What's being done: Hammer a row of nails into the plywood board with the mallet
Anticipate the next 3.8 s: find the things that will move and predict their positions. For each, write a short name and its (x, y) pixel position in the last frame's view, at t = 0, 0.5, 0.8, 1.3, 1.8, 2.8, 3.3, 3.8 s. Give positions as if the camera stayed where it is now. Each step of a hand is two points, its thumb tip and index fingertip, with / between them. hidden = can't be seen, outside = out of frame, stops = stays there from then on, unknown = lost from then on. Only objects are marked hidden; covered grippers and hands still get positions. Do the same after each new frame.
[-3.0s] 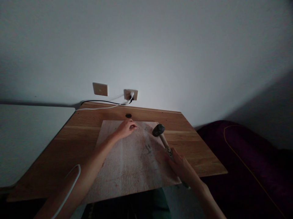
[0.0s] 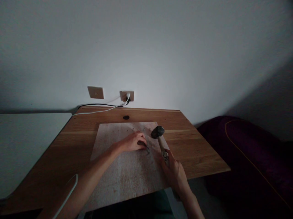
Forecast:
rubber mallet with wooden handle: (162, 147) (163, 147) (162, 147) (164, 147) (163, 147) (163, 147) (163, 147) (153, 141)
small metal nail: (146, 146) (128, 121) (128, 127) stops
left hand: (146, 148)/(146, 147) (128, 121)/(129, 121) (127, 129)/(128, 129) (126, 129)/(127, 129) (127, 129)/(127, 131) stops
right hand: (162, 157)/(162, 151) (162, 157)/(162, 151) (162, 156)/(162, 151) (163, 156)/(162, 150) (163, 157)/(164, 151) (163, 156)/(163, 151) (163, 157)/(163, 150) (153, 151)/(153, 145)

